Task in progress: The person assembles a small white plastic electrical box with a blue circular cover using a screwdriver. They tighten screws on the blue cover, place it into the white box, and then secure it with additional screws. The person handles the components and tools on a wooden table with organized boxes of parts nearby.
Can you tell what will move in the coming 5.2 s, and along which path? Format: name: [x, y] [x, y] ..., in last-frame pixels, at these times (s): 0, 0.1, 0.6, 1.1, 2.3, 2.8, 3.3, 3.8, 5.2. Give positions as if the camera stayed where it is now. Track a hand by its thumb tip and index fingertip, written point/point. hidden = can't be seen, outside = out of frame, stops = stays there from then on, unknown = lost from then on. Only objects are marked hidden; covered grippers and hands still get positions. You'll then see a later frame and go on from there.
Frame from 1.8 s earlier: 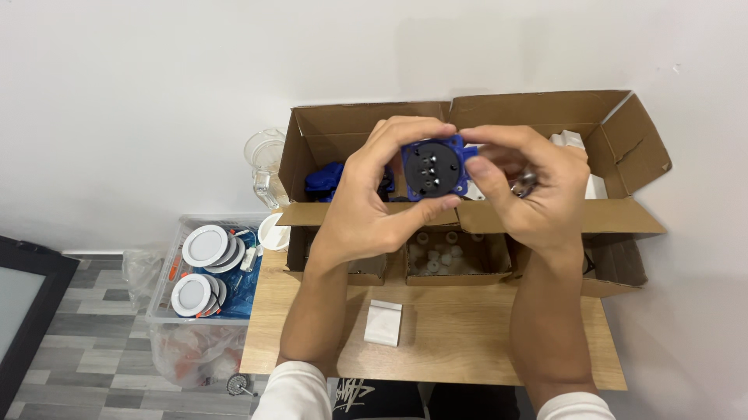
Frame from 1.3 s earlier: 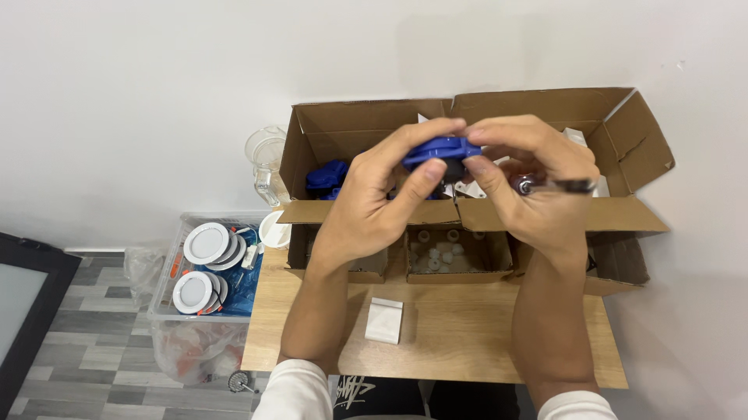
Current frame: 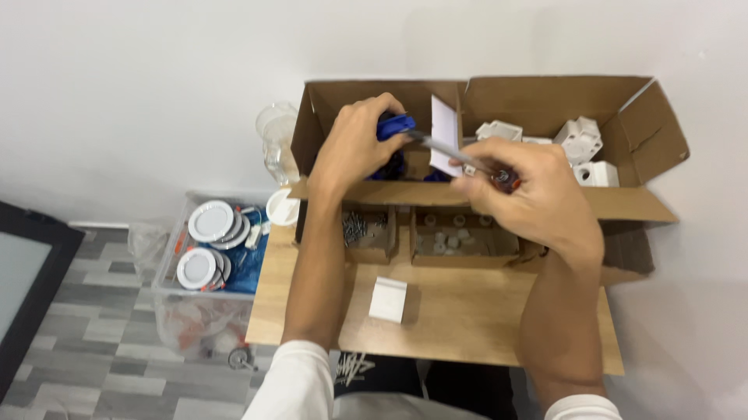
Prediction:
blue round socket cover: [395, 127] [385, 144] [386, 149] stops
orange-handled screwdriver: [470, 161] [451, 196] [491, 301] [497, 296] stops
white plastic electrical box: [388, 300] [388, 300] [388, 300] [387, 309] [441, 306] stops
left hand: [407, 134]/[401, 122] [391, 153]/[386, 137] [423, 180]/[420, 159] [409, 340]/[412, 292] [423, 299]/[436, 277] [435, 338]/[430, 286] [431, 321]/[431, 280] [438, 336]/[429, 286] [426, 314]/[426, 281]
right hand: [453, 179]/[452, 168] [450, 214]/[445, 198] [494, 306]/[483, 302] [486, 299]/[487, 294] [434, 337]/[437, 290] [449, 318]/[448, 278] [439, 334]/[453, 276] stops

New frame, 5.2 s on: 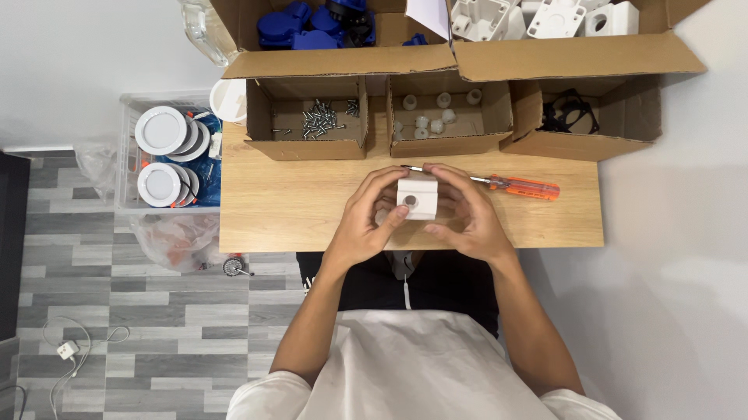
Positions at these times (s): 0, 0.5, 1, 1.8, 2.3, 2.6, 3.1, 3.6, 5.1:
left hand: [407, 206]/[406, 172] [410, 214]/[403, 165] [409, 212]/[406, 173] [405, 209]/[404, 171] [413, 221]/[410, 173] [423, 238]/[412, 172] [409, 222]/[408, 169] [419, 233]/[410, 165] [420, 225]/[429, 186]
right hand: [421, 230]/[433, 170] [425, 219]/[440, 160] [430, 214]/[436, 160] [427, 226]/[431, 172] [429, 226]/[445, 168] [416, 232]/[439, 173] [415, 232]/[432, 175] [417, 225]/[431, 176] [420, 231]/[420, 172]

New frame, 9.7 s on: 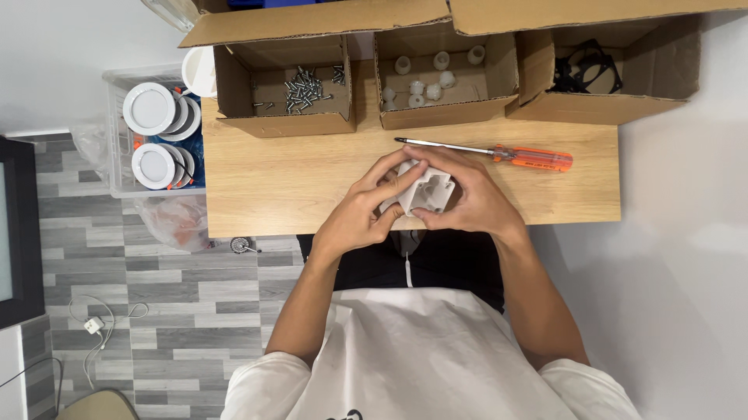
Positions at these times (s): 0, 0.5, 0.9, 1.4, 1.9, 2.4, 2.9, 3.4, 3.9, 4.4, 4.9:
left hand: [415, 207]/[427, 162] [414, 208]/[428, 162] [414, 208]/[429, 163] [414, 208]/[429, 164] [414, 208]/[429, 165] [414, 209]/[428, 164] [414, 210]/[428, 169] [414, 212]/[423, 179] stops
right hand: [412, 215]/[406, 149] [415, 215]/[408, 147] [415, 219]/[410, 146] [416, 218]/[412, 145] [414, 215]/[410, 144] [415, 219]/[411, 144] [418, 211]/[410, 145] [422, 190]/[405, 155] [422, 191]/[409, 167] stops

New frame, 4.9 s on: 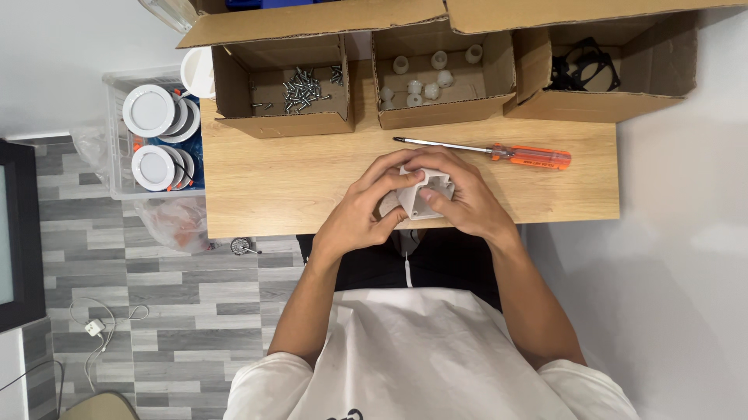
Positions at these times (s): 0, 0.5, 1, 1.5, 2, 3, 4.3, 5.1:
white plastic electrical box: [425, 191] [425, 191] [426, 191] [425, 191] [425, 191] [425, 192] [422, 188] [405, 181]
left hand: [415, 210]/[424, 177] [415, 211]/[423, 178] [417, 211]/[425, 177] [415, 212]/[423, 177] [415, 211]/[423, 178] [415, 211]/[423, 178] [412, 210]/[419, 173] [408, 206]/[389, 162]
right hand: [421, 192]/[405, 164] [423, 191]/[406, 163] [421, 190]/[406, 164] [420, 188]/[406, 163] [421, 190]/[405, 163] [424, 191]/[405, 163] [452, 183]/[418, 152] [438, 167]/[442, 167]

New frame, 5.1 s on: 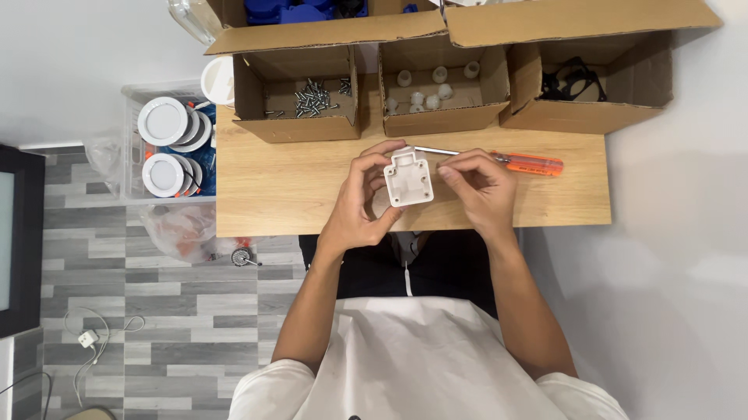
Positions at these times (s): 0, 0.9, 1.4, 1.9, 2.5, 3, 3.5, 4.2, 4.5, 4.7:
white plastic electrical box: [408, 180] [402, 182] [409, 185] [419, 176] [418, 167] [410, 169] [401, 174] outside outside outside
left hand: [410, 203]/[392, 161] [415, 212]/[394, 145] [420, 212]/[405, 147] [414, 198]/[397, 134] [415, 197]/[402, 159] [416, 200]/[397, 143] [394, 199]/[390, 186] [402, 194]/[394, 167] stops
right hand: [439, 170]/[442, 169] [408, 218]/[423, 152] [412, 196]/[417, 150] [422, 190]/[429, 148] [416, 200]/[436, 130] [415, 197]/[433, 142] [427, 182]/[418, 149] outside outside [485, 8]/outside

